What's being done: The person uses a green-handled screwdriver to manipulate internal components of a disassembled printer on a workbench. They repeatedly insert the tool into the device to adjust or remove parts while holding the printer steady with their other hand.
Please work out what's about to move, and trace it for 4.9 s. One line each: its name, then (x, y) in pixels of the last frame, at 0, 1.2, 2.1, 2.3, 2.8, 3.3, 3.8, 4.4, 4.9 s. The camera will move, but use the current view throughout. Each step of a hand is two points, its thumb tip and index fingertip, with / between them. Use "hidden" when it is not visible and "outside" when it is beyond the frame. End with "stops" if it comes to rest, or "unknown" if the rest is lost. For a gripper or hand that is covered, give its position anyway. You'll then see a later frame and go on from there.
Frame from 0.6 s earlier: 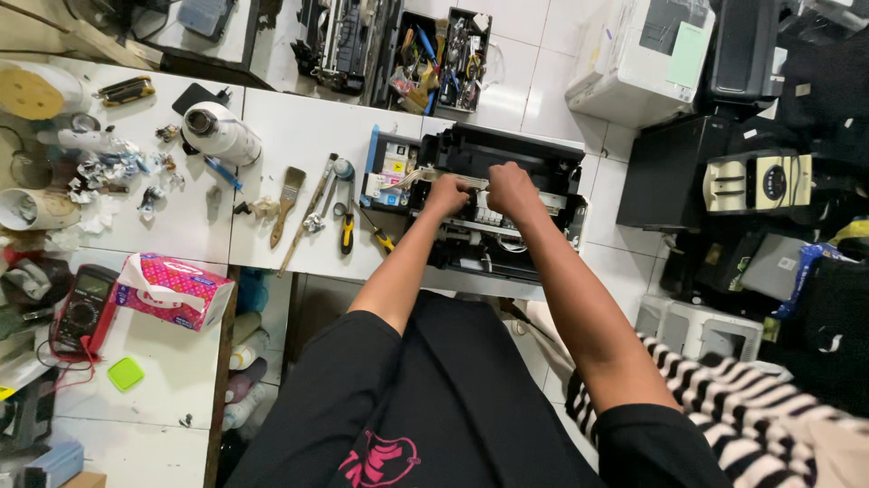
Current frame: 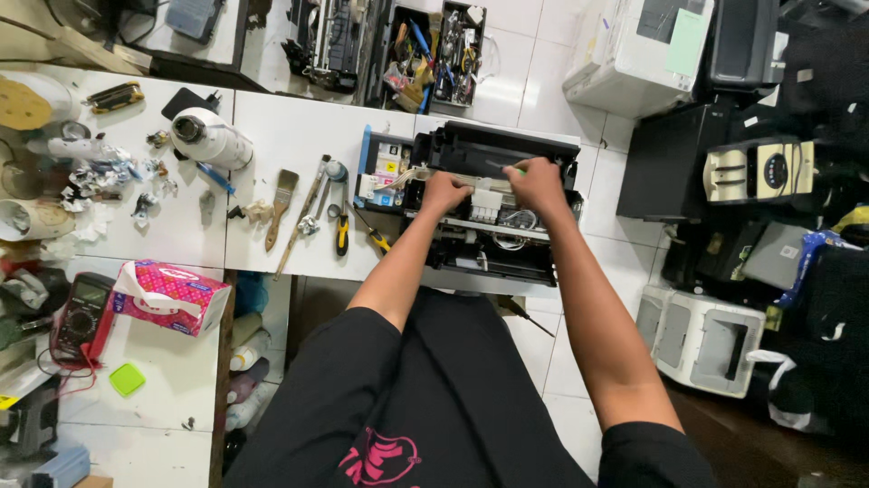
green-handled screwdriver: (519, 169) (586, 218) (589, 221) (584, 217) (529, 203) (453, 189) (545, 204) (559, 220) (540, 232)
white print head carriage: (486, 201) (501, 205) (560, 212) (550, 209) (508, 202) (433, 193) (453, 195) (535, 210) (536, 209)
left hand: (475, 190)/(474, 188) (524, 224)/(484, 191) (578, 229)/(547, 203) (565, 229)/(534, 200) (518, 221)/(496, 192) (446, 210)/(418, 180) (471, 209)/(446, 182) (524, 219)/(520, 193) (439, 232)/(442, 221)
right hand: (501, 180)/(505, 181) (586, 218)/(593, 217) (589, 220)/(589, 221) (585, 218)/(589, 214) (530, 203)/(533, 201) (454, 190)/(455, 188) (545, 199)/(547, 194) (549, 218)/(556, 213) (533, 229)/(537, 224)

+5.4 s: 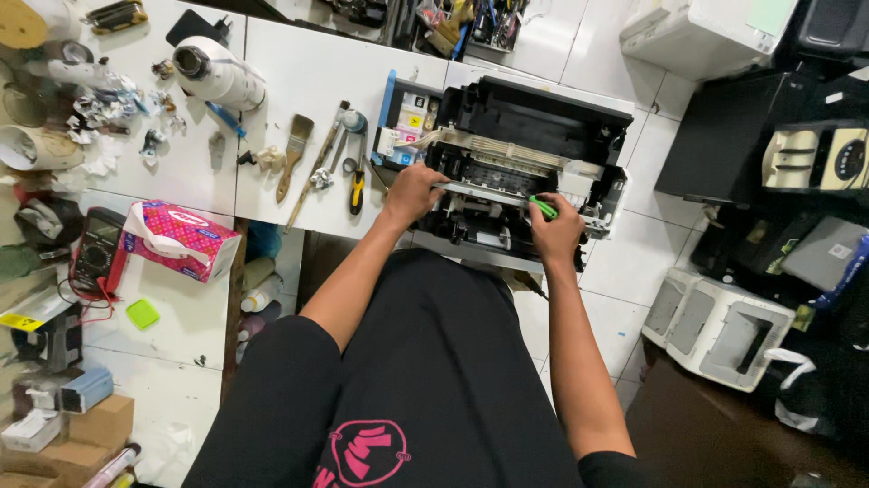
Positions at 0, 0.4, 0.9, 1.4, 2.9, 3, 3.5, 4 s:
green-handled screwdriver: (539, 205) (493, 179) (492, 177) (489, 178) (569, 181) (579, 192) (579, 206) (568, 211)
left hand: (453, 196)/(457, 185) (454, 202)/(457, 190) (456, 203)/(457, 192) (466, 203)/(461, 192) (513, 212)/(502, 204) (511, 217)/(500, 207) (508, 196)/(502, 199) (503, 212)/(506, 200)
right hand: (530, 207)/(537, 195) (484, 180)/(489, 169) (484, 181)/(487, 171) (482, 179)/(488, 176) (566, 192)/(568, 171) (575, 200)/(582, 183) (576, 212)/(580, 199) (564, 215)/(566, 203)

